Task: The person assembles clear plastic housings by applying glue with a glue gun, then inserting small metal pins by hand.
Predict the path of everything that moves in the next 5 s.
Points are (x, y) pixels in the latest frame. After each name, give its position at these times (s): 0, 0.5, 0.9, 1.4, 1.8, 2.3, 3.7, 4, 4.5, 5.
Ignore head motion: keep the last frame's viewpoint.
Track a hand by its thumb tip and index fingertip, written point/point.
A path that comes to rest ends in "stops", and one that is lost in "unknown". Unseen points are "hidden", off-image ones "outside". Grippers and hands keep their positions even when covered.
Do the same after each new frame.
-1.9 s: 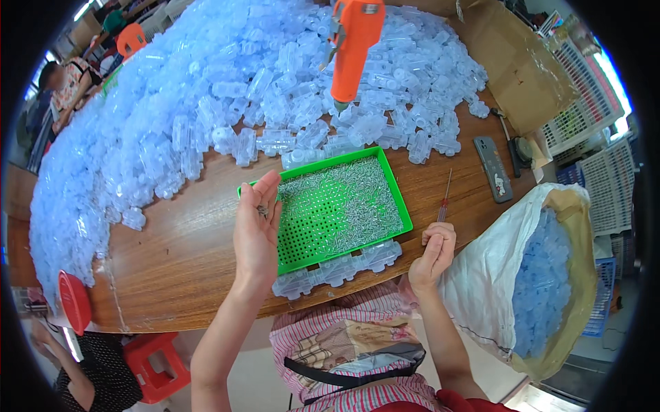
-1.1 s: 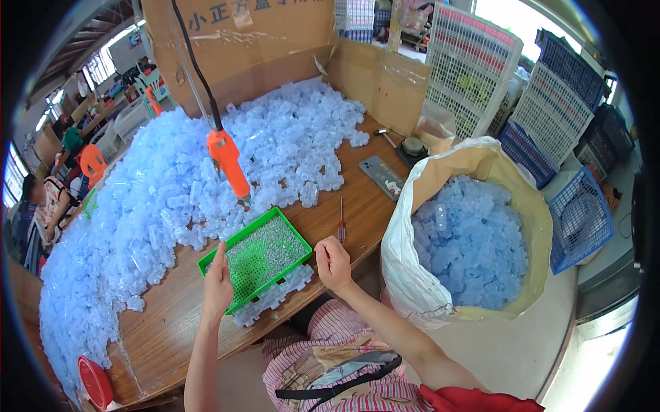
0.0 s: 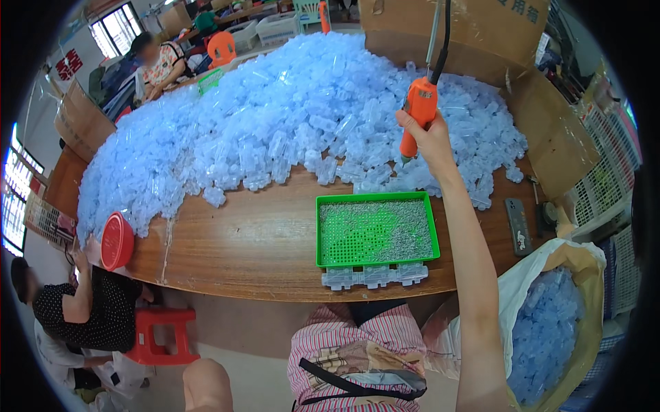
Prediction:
orange electric screwdriver: (418, 115) (422, 190) (380, 243) (390, 266) (383, 272) (377, 274) (355, 285) (380, 273) (371, 274) (376, 276)
clear plastic housing: (339, 278) (339, 278) (339, 278) (334, 314) (354, 311) (363, 310) (364, 310) (359, 311) (367, 306) (366, 306)
right hand: (397, 114)/(406, 107) (421, 175)/(420, 173) (411, 252)/(385, 250) (453, 282)/(396, 264) (452, 302)/(389, 269) (431, 317)/(380, 275) (391, 337)/(357, 284) (460, 302)/(400, 264) (428, 307)/(382, 273) (418, 325)/(373, 282)

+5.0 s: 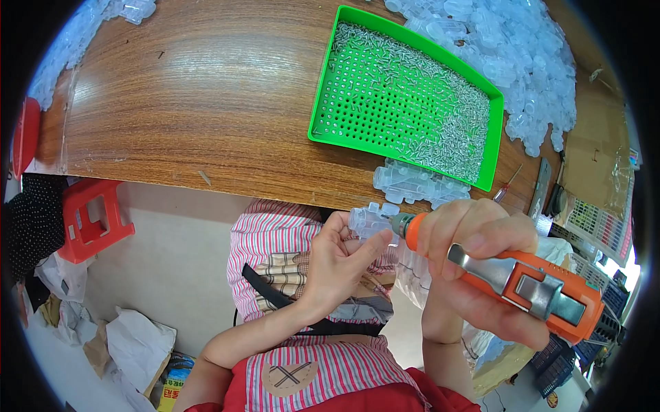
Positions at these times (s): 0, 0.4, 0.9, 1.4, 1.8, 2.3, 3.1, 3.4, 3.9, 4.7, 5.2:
orange electric screwdriver: (503, 272) (491, 288) (534, 282) (539, 292) (517, 282) (486, 296) (590, 255) (582, 238) (586, 254) (563, 287) (520, 292)
clear plastic housing: (373, 222) (375, 224) (378, 224) (361, 227) (371, 226) (370, 228) (359, 241) (195, 128) (176, 119) stops
clear plastic housing: (399, 182) (399, 182) (399, 182) (399, 182) (399, 182) (399, 182) (399, 182) (399, 182) (399, 182) (365, 241) (363, 228)
left hand: (383, 234)/(372, 219) (383, 236)/(371, 225) (383, 234)/(372, 219) (366, 239)/(347, 227) (373, 240)/(354, 228) (377, 242)/(357, 232) (354, 255)/(345, 224) (199, 142)/(173, 130) (398, 195)/(409, 176) (373, 259)/(357, 227) (371, 236)/(367, 228)
right hand: (514, 377)/(473, 260) (486, 389)/(453, 270) (556, 369)/(523, 253) (565, 370)/(536, 266) (538, 373)/(496, 257) (484, 396)/(456, 274) (611, 315)/(582, 205) (610, 266)/(576, 192) (609, 289)/(576, 202) (577, 335)/(558, 240) (536, 366)/(499, 261)

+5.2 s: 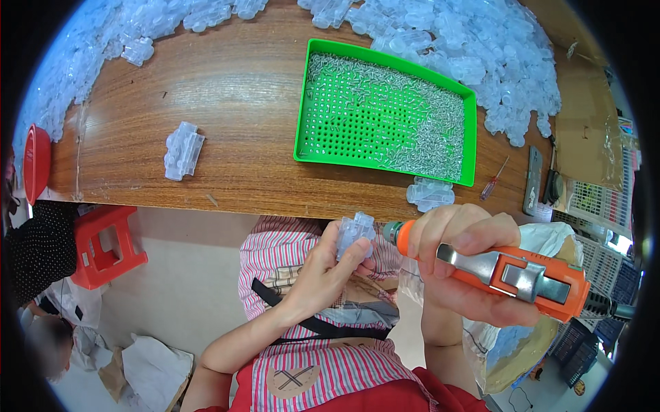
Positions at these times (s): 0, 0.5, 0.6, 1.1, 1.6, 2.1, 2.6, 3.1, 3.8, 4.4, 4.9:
orange electric screwdriver: (493, 268) (479, 267) (477, 266) (458, 273) (510, 254) (523, 262) (479, 257) (459, 270) (534, 269) (506, 271) (486, 268)
left hand: (363, 242)/(361, 236) (364, 241)/(362, 237) (366, 241)/(363, 237) (369, 244)/(362, 239) (369, 240)/(364, 232) (360, 243)/(352, 228) (366, 238)/(350, 229) (369, 239)/(348, 231) (361, 241)/(344, 227) (354, 246)/(340, 233) (361, 240)/(351, 229)
right hand: (529, 341)/(463, 240) (509, 360)/(453, 250) (505, 362)/(448, 251) (470, 373)/(423, 260) (556, 338)/(484, 228) (561, 338)/(504, 234) (487, 317)/(455, 243) (467, 375)/(422, 258) (580, 343)/(523, 239) (544, 341)/(474, 239) (517, 353)/(458, 241)

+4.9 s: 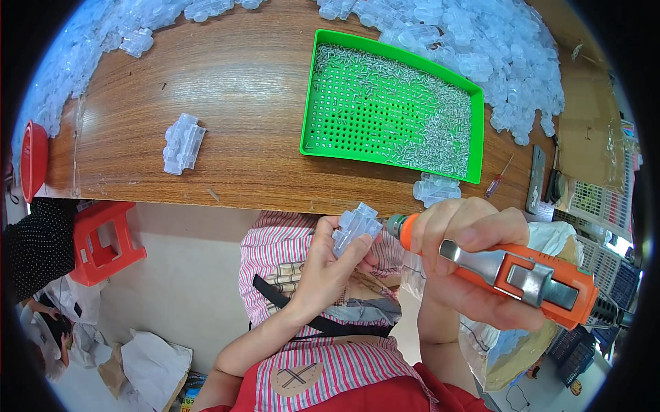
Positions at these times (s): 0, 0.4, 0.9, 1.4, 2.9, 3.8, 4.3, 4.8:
orange electric screwdriver: (498, 268) (485, 267) (463, 266) (569, 244) (578, 242) (547, 267) (502, 263) (474, 272)
clear plastic housing: (356, 229) (359, 231) (365, 233) (366, 237) (145, 122) stops
clear plastic housing: (436, 190) (436, 190) (436, 190) (436, 190) (441, 193) (358, 249) (357, 227) (359, 227)
left hand: (366, 236)/(355, 225) (371, 239)/(364, 228) (374, 242)/(366, 231) (372, 252)/(371, 228) (430, 222)/(436, 197) (374, 267)/(357, 245) (360, 229)/(356, 226) (364, 232)/(357, 229)
right hand: (526, 353)/(471, 240) (492, 373)/(451, 252) (470, 373)/(422, 245) (606, 304)/(558, 201) (597, 257)/(553, 199) (572, 308)/(524, 222) (452, 276)/(469, 235) (467, 375)/(433, 243)

